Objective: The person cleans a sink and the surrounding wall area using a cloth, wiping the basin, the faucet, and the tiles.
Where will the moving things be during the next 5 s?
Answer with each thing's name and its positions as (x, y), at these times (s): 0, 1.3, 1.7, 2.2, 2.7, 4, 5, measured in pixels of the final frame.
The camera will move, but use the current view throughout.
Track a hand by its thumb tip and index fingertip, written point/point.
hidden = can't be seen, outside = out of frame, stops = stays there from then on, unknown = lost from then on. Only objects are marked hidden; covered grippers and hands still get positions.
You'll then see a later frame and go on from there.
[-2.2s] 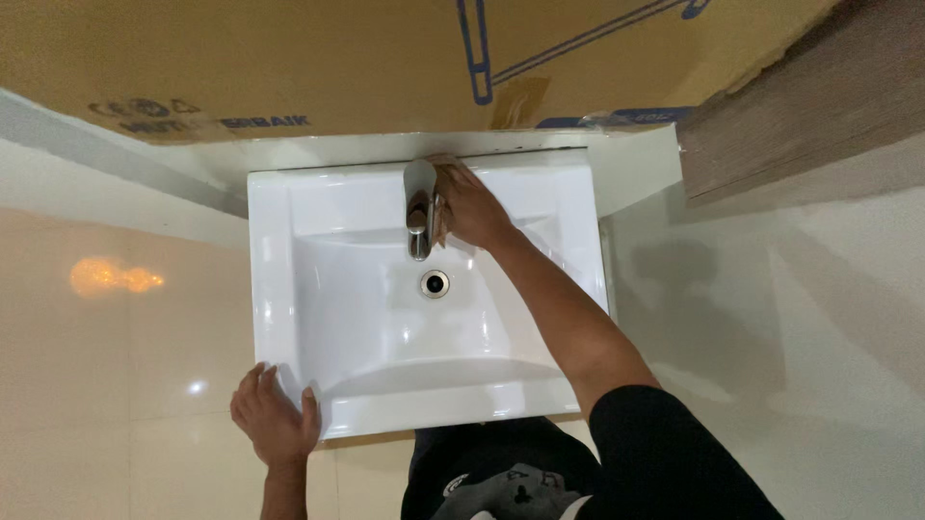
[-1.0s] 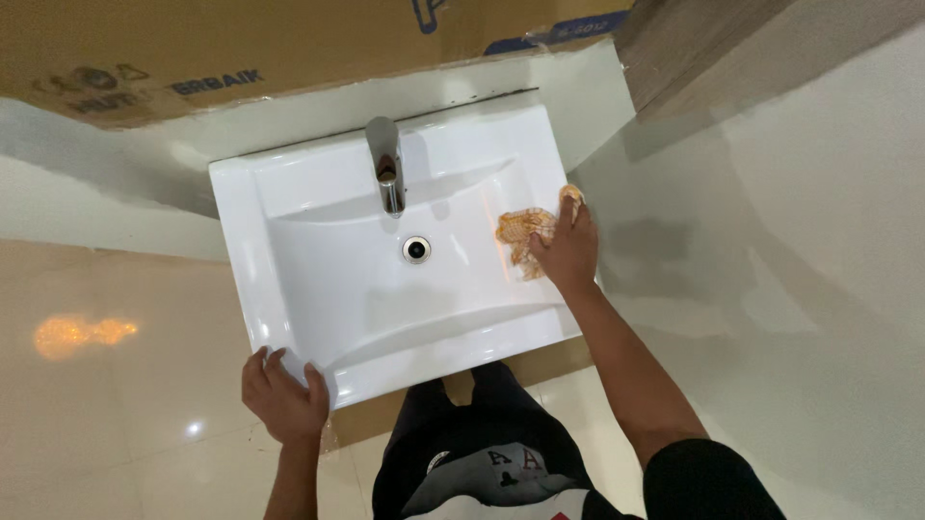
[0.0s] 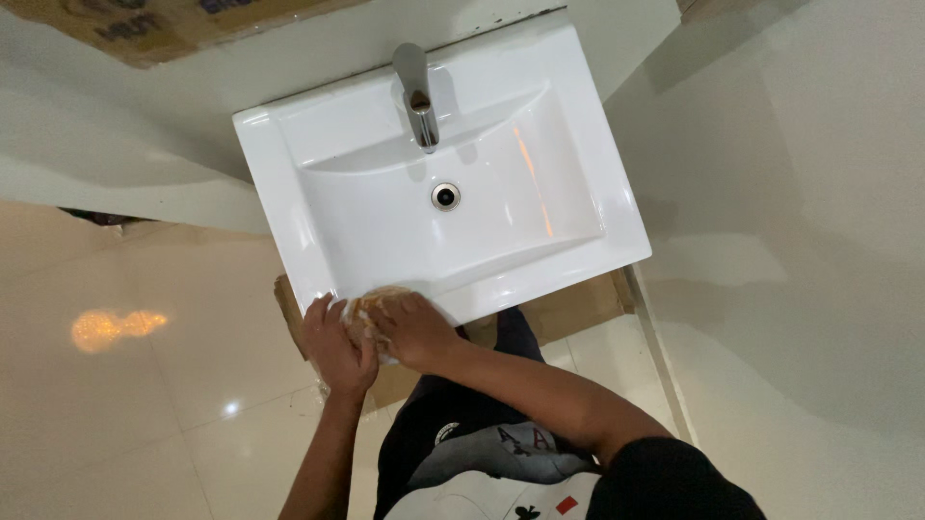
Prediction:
orange and white checked cloth: (374, 319) (581, 215) (515, 154) (427, 200) (311, 194) (301, 216) (382, 236)
right hand: (384, 340)/(372, 303) (594, 219)/(584, 197) (527, 153)/(523, 127) (434, 190)/(417, 172) (321, 200)/(296, 177) (298, 229)/(285, 209) (375, 244)/(370, 213)

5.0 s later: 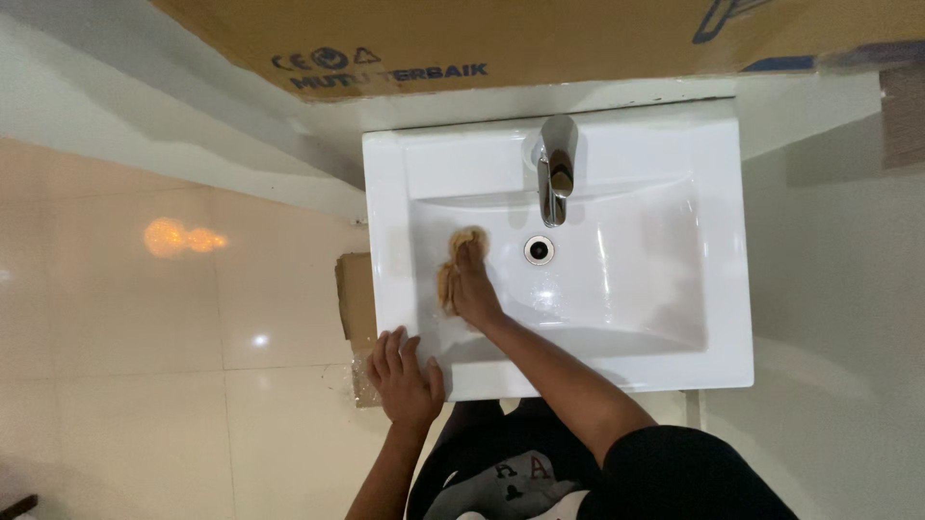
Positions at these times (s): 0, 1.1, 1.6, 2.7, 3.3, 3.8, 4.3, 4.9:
orange and white checked cloth: (460, 267) (473, 274) (428, 321) (373, 320) (386, 237) (425, 366) (525, 356) (557, 307)
left hand: (430, 360)/(414, 337) (427, 374)/(398, 349) (418, 377)/(392, 353) (401, 386)/(373, 367) (387, 401)/(360, 382) (369, 341)/(340, 315) (457, 338)/(456, 321) (511, 343)/(509, 329)
right hand: (451, 273)/(454, 242) (472, 274)/(472, 237) (429, 343)/(433, 290) (384, 341)/(385, 299) (393, 257)/(375, 221) (393, 414)/(376, 393) (528, 368)/(529, 340) (563, 320)/(566, 307)

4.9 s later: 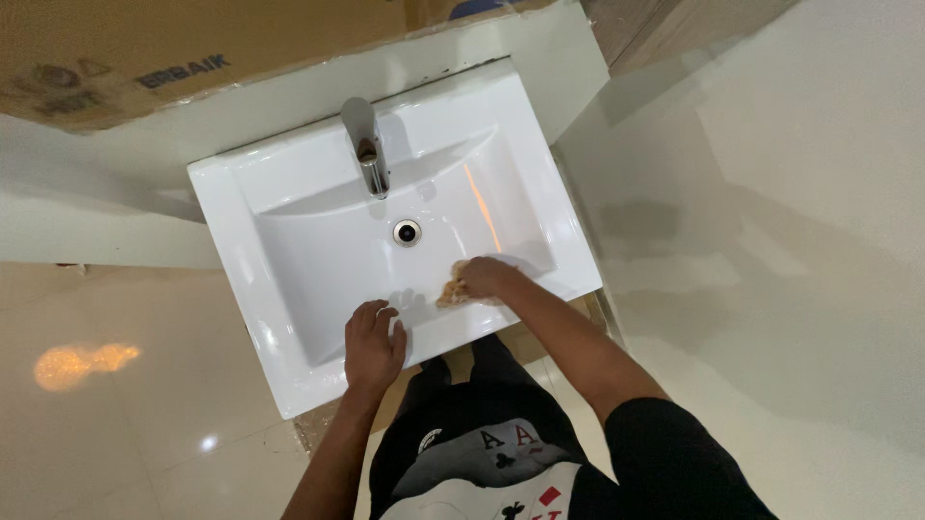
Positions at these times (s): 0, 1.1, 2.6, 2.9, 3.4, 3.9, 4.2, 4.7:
orange and white checked cloth: (457, 286) (551, 271) (427, 125) (465, 118) (509, 141) (534, 239) (511, 269) (472, 312)
left hand: (398, 325)/(393, 312) (389, 322)/(377, 299) (390, 309)/(371, 290) (387, 310)/(370, 292) (386, 310)/(371, 292) (385, 315)/(371, 298) (394, 319)/(383, 298) (481, 329)/(464, 293)
right hand: (464, 295)/(467, 284) (543, 290)/(548, 263) (399, 160)/(398, 132) (456, 134)/(458, 104) (508, 164)/(501, 132) (539, 267)/(526, 254) (508, 297)/(505, 272) (522, 342)/(502, 325)

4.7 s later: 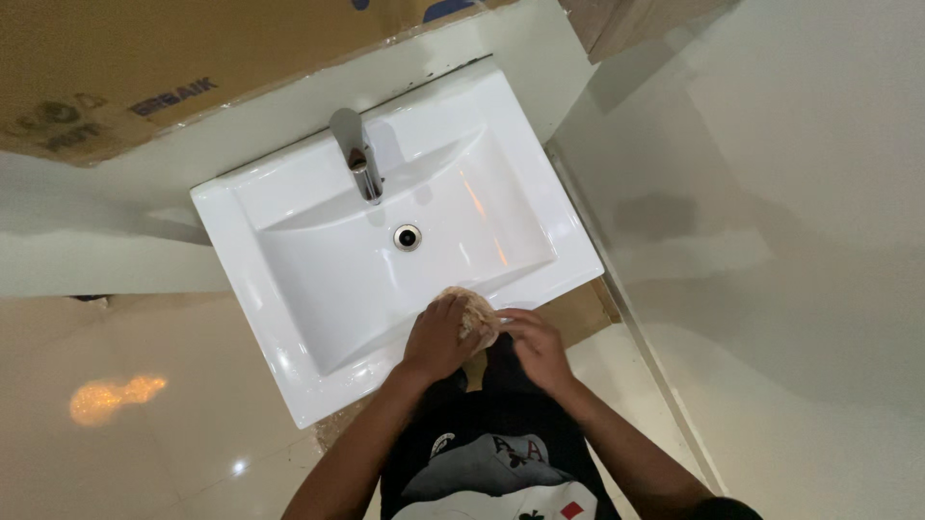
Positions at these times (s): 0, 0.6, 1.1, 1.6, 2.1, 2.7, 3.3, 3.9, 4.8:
orange and white checked cloth: (470, 315) (541, 257) (569, 241) (533, 273) (523, 280) (419, 333) (428, 338) (543, 285) (503, 257)
left hand: (480, 332)/(462, 296) (560, 271)/(531, 249) (582, 283)/(581, 233) (548, 290)/(526, 248) (531, 272)/(511, 270) (426, 320)/(422, 322) (443, 323)/(427, 328) (576, 268)/(545, 263) (490, 242)/(485, 227)
right hand: (522, 341)/(500, 327) (607, 318)/(597, 306) (624, 316)/(615, 306) (608, 299)/(601, 291) (609, 309)/(601, 299) (588, 293)/(576, 286) (602, 287)/(589, 279) (650, 287)/(639, 277) (671, 252)/(659, 242)

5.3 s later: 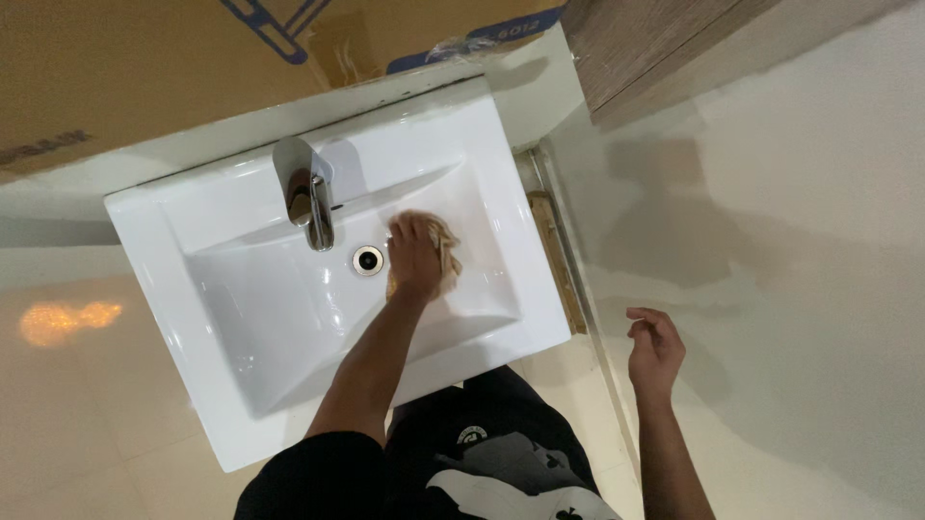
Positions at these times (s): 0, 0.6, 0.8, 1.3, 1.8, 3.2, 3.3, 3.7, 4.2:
orange and white checked cloth: (432, 254) (447, 292) (447, 263) (419, 241) (291, 284) (209, 236) (209, 231) (197, 259) (236, 417)
left hand: (439, 242)/(419, 217) (472, 309)/(456, 271) (470, 270)/(450, 233) (440, 240)/(427, 204) (301, 283)/(281, 252) (198, 223)/(137, 215) (192, 215)/(133, 219) (183, 255)/(131, 239) (242, 429)/(200, 411)
right hand: (642, 329)/(632, 317) (513, 307)/(503, 269) (510, 307)/(502, 267) (510, 303)/(502, 264) (509, 307)/(504, 269) (511, 311)/(504, 276) (512, 313)/(505, 278) (510, 305)/(504, 270) (516, 303)/(510, 271)

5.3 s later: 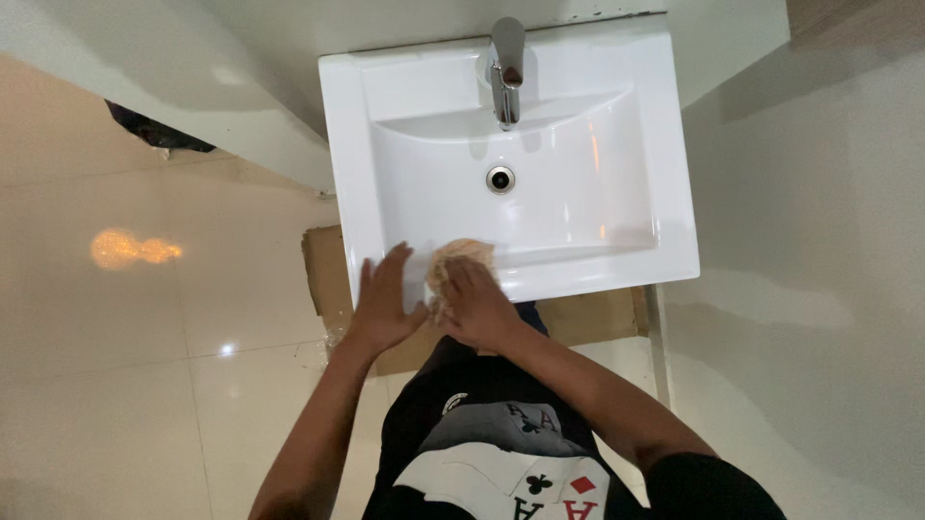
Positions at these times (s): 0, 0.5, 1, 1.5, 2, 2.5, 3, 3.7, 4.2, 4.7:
orange and white checked cloth: (458, 270) (436, 277) (595, 271) (500, 271) (623, 257) (664, 196) (575, 219) (699, 247) (562, 239) (450, 263)
left hand: (428, 314)/(412, 254) (397, 286)/(386, 260) (418, 282)/(418, 260) (460, 269)/(465, 251) (505, 258)/(513, 240) (517, 257)/(525, 239) (507, 264)/(513, 245) (491, 259)/(496, 242) (451, 271)/(452, 252) (416, 281)/(417, 262)
right hand: (435, 315)/(439, 273) (423, 297)/(425, 272) (614, 270)/(607, 250) (494, 279)/(494, 258) (624, 282)/(629, 249) (690, 178)/(700, 156) (578, 235)/(573, 229) (690, 269)/(702, 248) (553, 253)/(554, 252) (440, 299)/(424, 279)

